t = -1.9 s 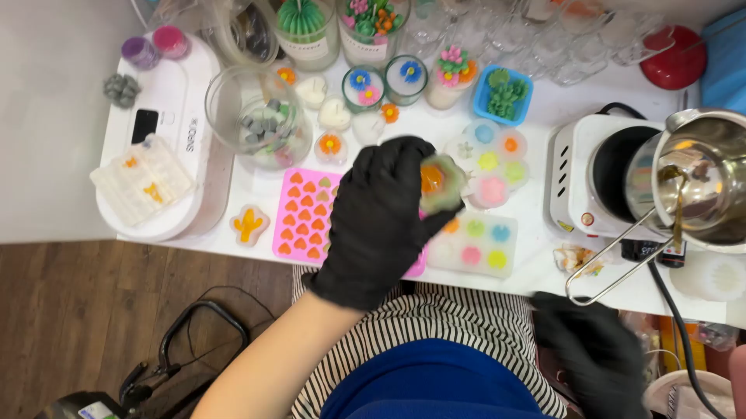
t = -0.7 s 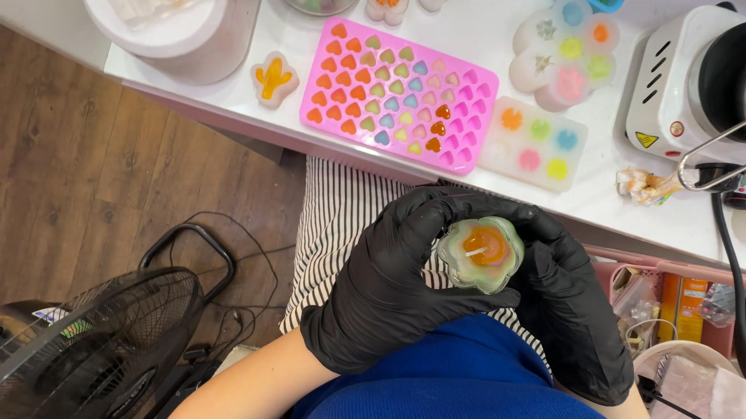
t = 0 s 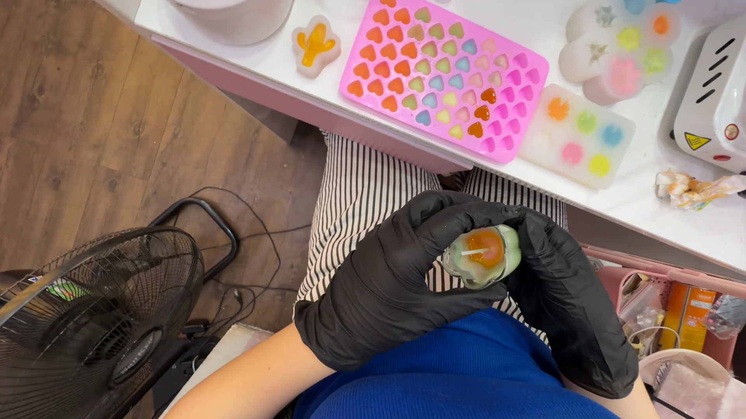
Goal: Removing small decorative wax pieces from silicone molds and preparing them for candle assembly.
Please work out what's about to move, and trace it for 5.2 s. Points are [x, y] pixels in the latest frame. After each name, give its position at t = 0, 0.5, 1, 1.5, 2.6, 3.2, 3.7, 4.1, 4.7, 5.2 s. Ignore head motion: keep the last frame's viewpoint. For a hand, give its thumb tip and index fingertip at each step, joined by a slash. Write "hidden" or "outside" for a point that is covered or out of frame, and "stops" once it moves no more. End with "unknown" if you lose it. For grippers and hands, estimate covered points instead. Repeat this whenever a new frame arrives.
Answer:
flower-shaped glass candle with green and orange wax: [483, 255] [480, 251] [462, 236] [448, 235] [451, 248] [451, 252] [452, 244] [466, 247] [460, 254] [483, 269]
left hand: [494, 297]/[498, 215] [487, 291]/[489, 213] [478, 278]/[456, 188] [452, 276]/[437, 196] [463, 294]/[443, 184] [458, 299]/[446, 199] [463, 289]/[439, 197] [464, 299]/[438, 188] [455, 300]/[433, 199] [468, 311]/[454, 210]
right hand: [529, 224]/[499, 215] [533, 229]/[508, 210] [502, 237]/[475, 201] [495, 218]/[464, 207] [503, 230]/[472, 227] [496, 233]/[472, 220] [498, 237]/[469, 218] [512, 218]/[466, 227] [503, 229]/[469, 256] [507, 228]/[477, 233]

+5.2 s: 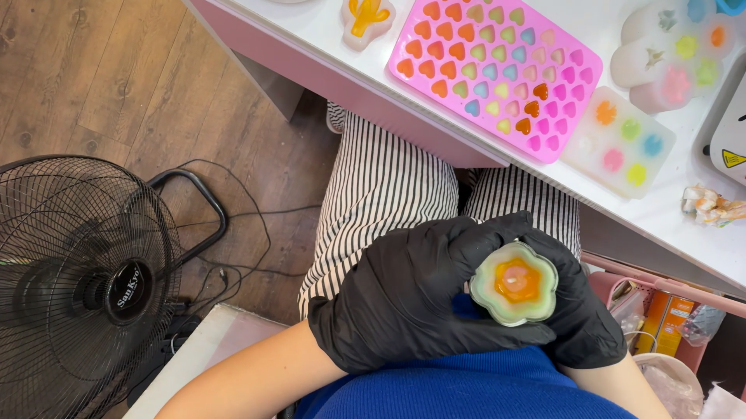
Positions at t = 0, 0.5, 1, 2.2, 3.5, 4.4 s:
flower-shaped glass candle with green and orange wax: [514, 283] [502, 275] [498, 274] [606, 112] [650, 13] [650, 13]
left hand: [521, 338]/[518, 227] [510, 328]/[497, 216] [513, 326]/[501, 216] [597, 164]/[639, 39] [308, 92]/[275, 32] [350, 64]/[327, 17]
right hand: [533, 239]/[498, 240] [513, 256]/[491, 234] [532, 239]/[498, 236] [577, 235]/[530, 262] [528, 225]/[502, 220] [509, 242]/[486, 222]

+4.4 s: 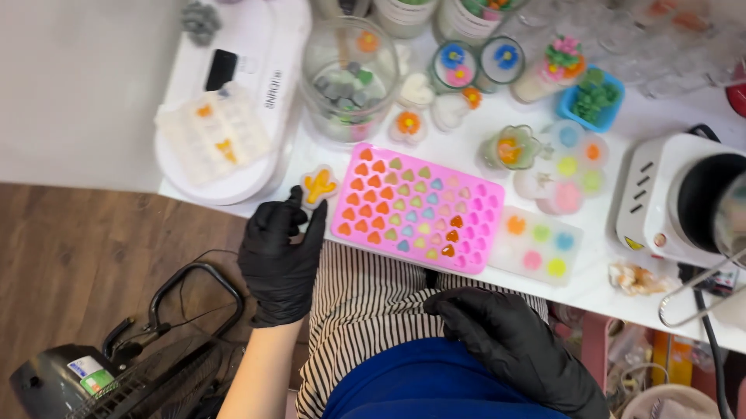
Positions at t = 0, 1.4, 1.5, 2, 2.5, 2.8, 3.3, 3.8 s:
left hand: [320, 208]/[299, 186] [379, 255]/[377, 229] [375, 256]/[367, 228] [422, 279]/[411, 228] [424, 260]/[413, 202] [422, 257]/[412, 200] [419, 249]/[406, 198] [331, 237]/[312, 205]
right hand: [449, 318]/[435, 300] [546, 304]/[531, 307] [544, 304]/[530, 305] [551, 305]/[537, 304] [550, 311]/[533, 308] [532, 302]/[534, 280] [504, 291]/[517, 247] [532, 260]/[532, 234]

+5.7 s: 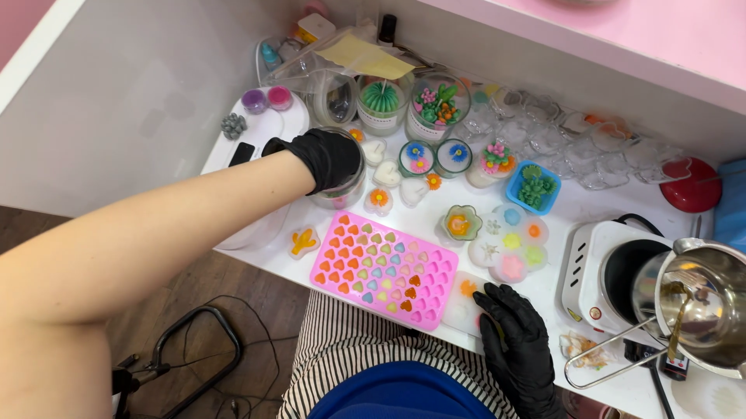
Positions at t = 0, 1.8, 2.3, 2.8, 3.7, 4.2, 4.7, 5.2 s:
clear silicone bow mold: [249, 204] [249, 204] [249, 204] [245, 218] [465, 355] [492, 386] [489, 386] [468, 363]
small orange wax bow: [245, 188] [245, 188] [245, 188] [240, 200] [469, 333] [499, 361] [498, 362] [478, 346]
left hand: [342, 177]/[335, 173] [316, 165]/[329, 142] [261, 243]/[217, 175] [262, 248]/[222, 191] [442, 343]/[453, 319] [471, 355]/[479, 344] [461, 355]/[469, 334] [454, 345]/[459, 332]

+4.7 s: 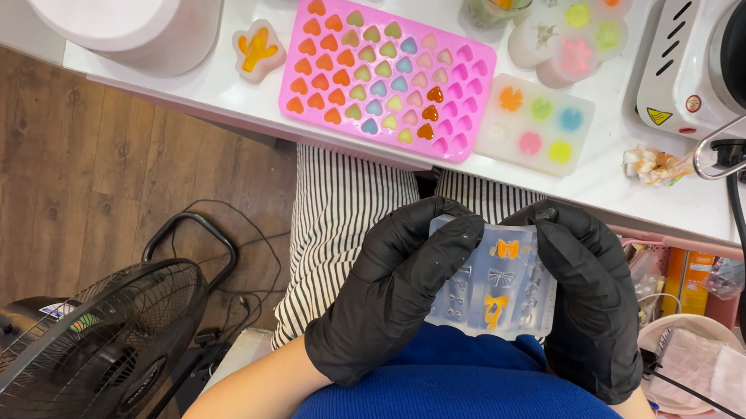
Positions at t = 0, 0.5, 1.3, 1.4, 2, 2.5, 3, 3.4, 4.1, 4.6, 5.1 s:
clear silicone bow mold: [494, 279] [469, 257] [463, 257] [464, 257] [445, 242] [417, 233] [376, 222] [372, 196] [362, 182] [364, 186] [363, 176]
small orange wax bow: [507, 249] [483, 233] [493, 240] [500, 240] [559, 205] [558, 170] [530, 73] hidden hidden hidden [526, 56]
left hand: [458, 250]/[467, 219] [448, 237]/[453, 219] [465, 244]/[468, 228] [465, 244]/[465, 229] [406, 229]/[405, 203] [367, 220]/[369, 196] [335, 212]/[336, 192] [332, 200]/[331, 174] [324, 187]/[326, 165] [323, 186]/[321, 163] [326, 180]/[326, 159]
right hand: [551, 238]/[537, 219] [513, 242]/[540, 227] [498, 264]/[518, 224] [501, 260]/[520, 222] [564, 215]/[550, 193] [603, 182]/[537, 179] [542, 91]/[510, 97] [526, 25]/[509, 22] [549, 77]/[538, 62] [522, 129]/[526, 109] [523, 116]/[528, 85]

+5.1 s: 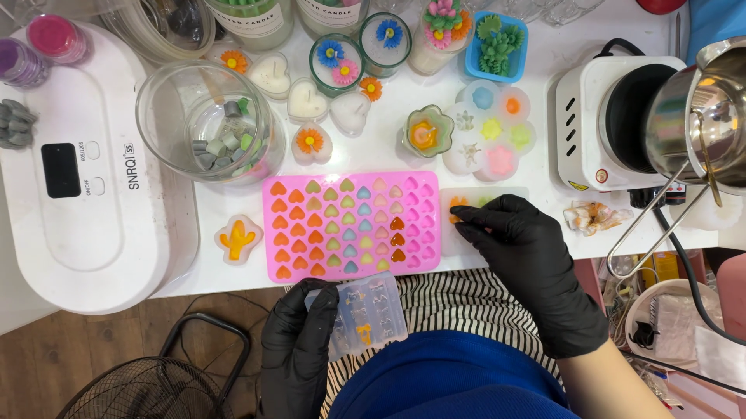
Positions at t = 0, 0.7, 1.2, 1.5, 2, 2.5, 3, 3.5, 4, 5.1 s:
clear silicone bow mold: [359, 315] [413, 278] [451, 283] [461, 287] [465, 287] [467, 288] [467, 290] [483, 309] [478, 315] [430, 304]
small orange wax bow: [455, 218] [430, 243] stops
left hand: [327, 309]/[321, 287] [401, 294]/[392, 260] [436, 326]/[424, 267] [429, 332]/[419, 269] [424, 330]/[418, 271] [420, 329]/[416, 275] [426, 330]/[419, 271] [431, 363]/[417, 293] [436, 366]/[421, 330] [412, 336]/[381, 289]
right hand: [465, 232]/[462, 209] [463, 318]/[480, 294] [500, 298]/[483, 255] [511, 305]/[495, 270] [530, 293]/[509, 258] [541, 289]/[522, 256] [537, 290]/[514, 252] [556, 307]/[531, 260] [552, 311]/[523, 269] [481, 305]/[507, 301]

